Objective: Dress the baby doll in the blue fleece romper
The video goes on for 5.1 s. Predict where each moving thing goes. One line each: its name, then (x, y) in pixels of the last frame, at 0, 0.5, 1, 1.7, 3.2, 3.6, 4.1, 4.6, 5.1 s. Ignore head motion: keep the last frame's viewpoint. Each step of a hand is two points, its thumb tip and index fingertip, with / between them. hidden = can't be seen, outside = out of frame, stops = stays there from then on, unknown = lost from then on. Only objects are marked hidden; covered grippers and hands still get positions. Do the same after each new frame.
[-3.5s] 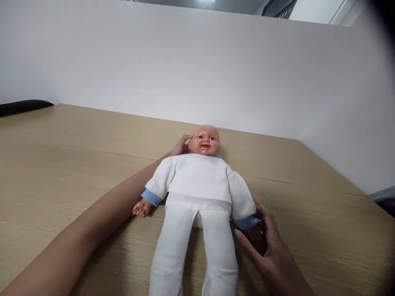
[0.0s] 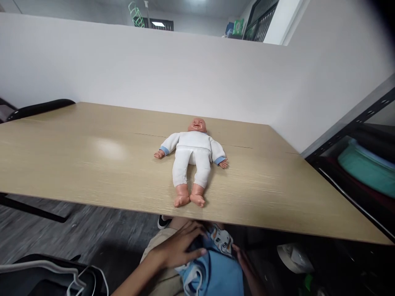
blue fleece romper: (213, 267) (205, 261) (201, 230) (193, 160) (193, 152) (195, 146) (192, 170) (193, 189) (191, 181)
left hand: (205, 256)/(209, 242) (217, 270)/(214, 250) unknown

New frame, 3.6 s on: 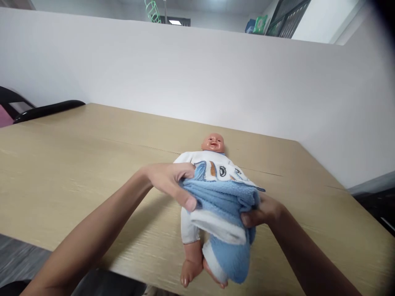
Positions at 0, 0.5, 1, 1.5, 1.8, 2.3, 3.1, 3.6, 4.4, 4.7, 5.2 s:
blue fleece romper: (222, 210) (218, 263) (213, 277) (206, 237) (208, 214) (199, 237) (205, 218) (212, 225) (217, 227) (220, 229) (222, 229)
left hand: (201, 211)/(188, 199) outside/(204, 276) (203, 283)/(200, 250) (190, 228)/(191, 215) (193, 205)/(192, 200) (185, 227)/(183, 221) (185, 207)/(189, 190) (190, 201)/(194, 185) (221, 216)/(226, 211) (226, 218)/(237, 218) (217, 224)/(223, 224)
right hand: (244, 226)/(211, 203) outside/(210, 256) outside/(202, 260) (213, 232)/(208, 218) (212, 205)/(211, 201) (198, 226)/(200, 222) (204, 222)/(202, 205) unknown

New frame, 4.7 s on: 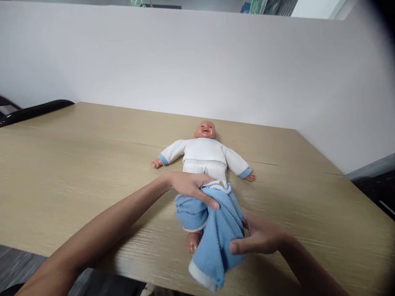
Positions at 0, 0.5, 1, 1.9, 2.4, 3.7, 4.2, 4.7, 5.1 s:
blue fleece romper: (213, 224) (216, 223) (217, 215) (217, 219) (225, 228) (219, 216) (208, 219) (203, 204) (200, 200)
left hand: (218, 212)/(231, 210) (209, 218)/(217, 217) (207, 216)/(210, 213) (206, 238)/(221, 225) (222, 228)/(223, 212) (213, 227)/(217, 213) (192, 218)/(192, 201) (186, 189)/(185, 187) (182, 180)/(181, 181)
right hand: (231, 242)/(209, 215) (243, 246)/(209, 219) unknown

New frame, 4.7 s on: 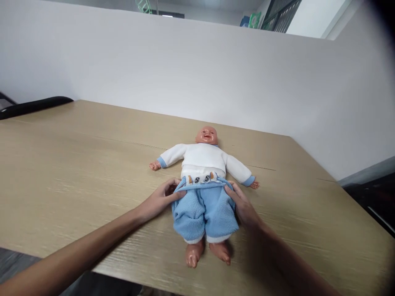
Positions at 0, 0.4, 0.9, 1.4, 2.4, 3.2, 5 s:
baby doll in white outfit: (204, 169) (204, 169) (204, 169) (204, 169) (202, 175) (204, 172) (203, 179)
blue fleece romper: (204, 206) (201, 202) (202, 193) (203, 191) (203, 195) (205, 191) (204, 197)
left hand: (188, 190)/(186, 188) (184, 181)/(182, 182) (194, 158)/(190, 164) (199, 156)/(191, 164) (181, 163)/(182, 167) (182, 162)/(184, 165) (185, 158)/(185, 163)

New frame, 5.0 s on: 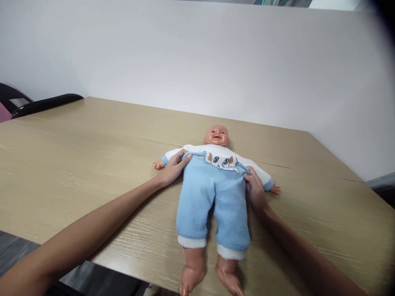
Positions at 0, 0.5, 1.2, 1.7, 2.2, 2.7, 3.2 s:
baby doll in white outfit: (215, 178) (215, 178) (214, 179) (214, 174) (213, 173) (212, 174) (208, 172)
left hand: (194, 154)/(193, 159) (194, 160)/(194, 165) (193, 158)/(192, 163) (185, 151)/(185, 156) (187, 152)/(186, 154) (183, 160)/(184, 156) (176, 148)/(177, 150)

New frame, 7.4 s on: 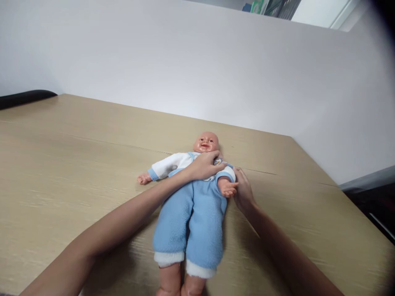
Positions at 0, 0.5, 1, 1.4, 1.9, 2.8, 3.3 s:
left hand: (227, 163)/(221, 164) (219, 160)/(221, 156) (216, 162)/(220, 158) (219, 161)/(220, 160) (222, 161)/(218, 158) (179, 172)/(178, 176) (193, 168)/(194, 166)

